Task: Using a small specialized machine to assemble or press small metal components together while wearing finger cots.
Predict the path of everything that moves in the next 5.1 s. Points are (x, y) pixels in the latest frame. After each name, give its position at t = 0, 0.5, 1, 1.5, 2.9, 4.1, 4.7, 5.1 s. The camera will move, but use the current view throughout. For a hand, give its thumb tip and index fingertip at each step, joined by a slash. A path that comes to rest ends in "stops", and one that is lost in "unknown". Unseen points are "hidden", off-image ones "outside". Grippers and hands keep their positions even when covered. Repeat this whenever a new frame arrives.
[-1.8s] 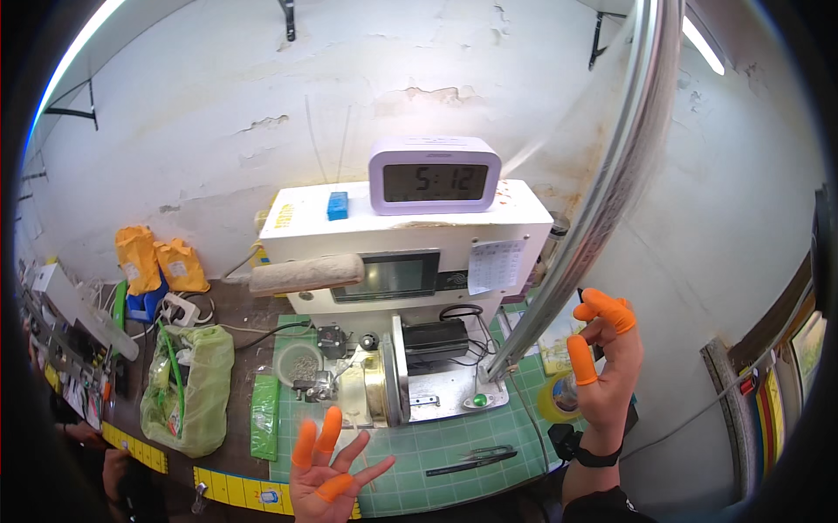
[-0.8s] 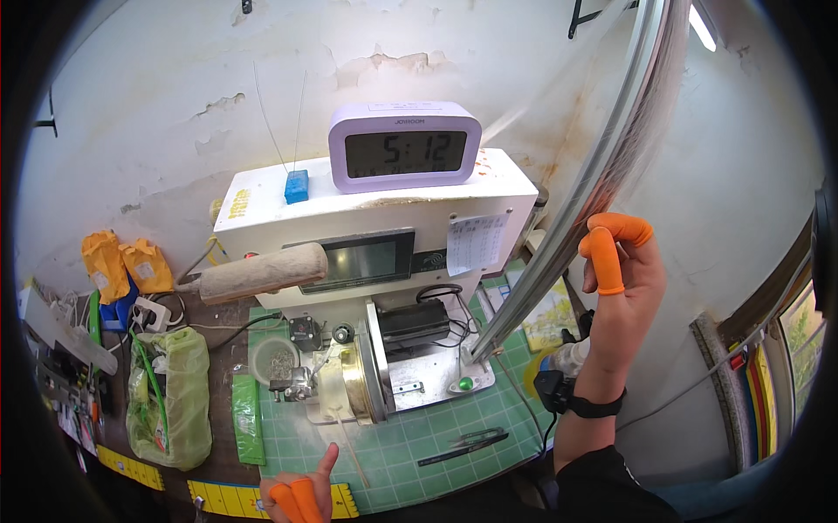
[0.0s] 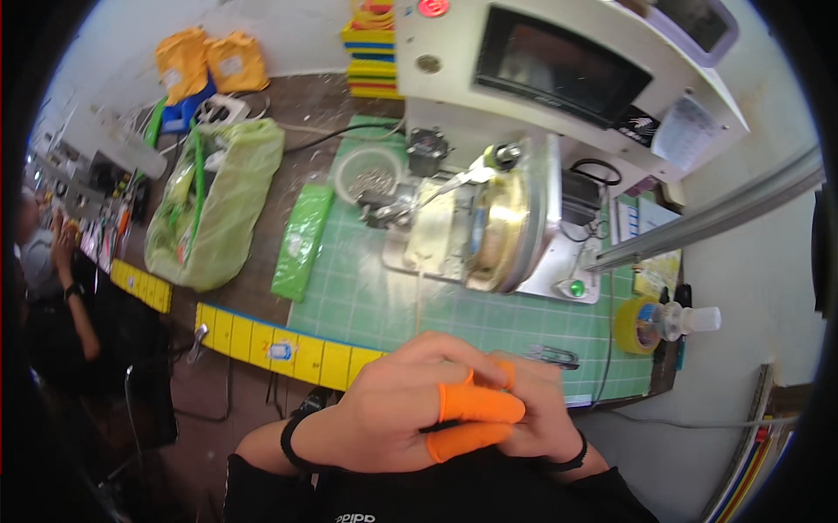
thin strand of hair: (521, 403) (448, 370) hidden hidden (607, 254) (400, 228) (433, 210) (429, 219)
left hand: (496, 433)/(507, 394) (410, 411)/(438, 391) (404, 248)/(408, 211) (405, 249)/(413, 227) (331, 225)/(333, 209) (383, 242)/(386, 191) (396, 230)/(396, 213) (391, 262)/(402, 242)
right hand: (465, 400)/(468, 388) (477, 426)/(471, 384) (529, 238)/(531, 216) (546, 249)/(554, 230) (636, 280)/(643, 267) (412, 267)/(416, 237) (453, 229)/(450, 218) (440, 233)/(442, 223)

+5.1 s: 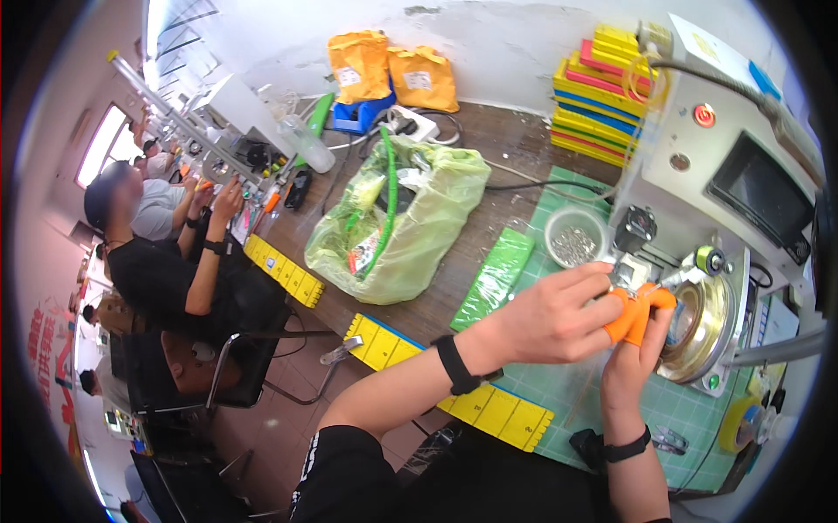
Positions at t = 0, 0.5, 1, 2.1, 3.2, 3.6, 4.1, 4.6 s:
thin strand of hair: (634, 293) (624, 295) (617, 293) (632, 287) (637, 278) (608, 353) (592, 400) (586, 389)
left hand: (594, 327)/(612, 311) (588, 317)/(612, 306) (548, 310)/(565, 286) (658, 259)/(676, 246) (623, 262)/(637, 244) (574, 370)/(590, 355) (577, 413)/(585, 406) (571, 398)/(581, 391)
right hand: (635, 307)/(639, 297) (627, 303)/(630, 293) (614, 311)/(635, 285) (636, 281)/(631, 267) (633, 273)/(631, 266) (604, 362)/(605, 353) (588, 410)/(587, 387) (607, 397)/(619, 351)

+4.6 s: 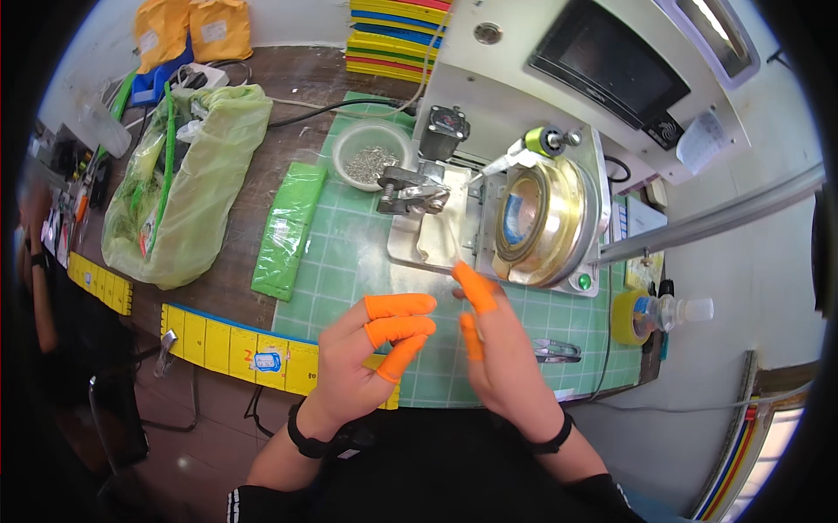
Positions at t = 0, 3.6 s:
thin strand of hair: (435, 322) (332, 169)
left hand: (421, 336)/(429, 325) (350, 166)/(356, 163)
right hand: (467, 325)/(464, 270) (668, 517)/(668, 515)

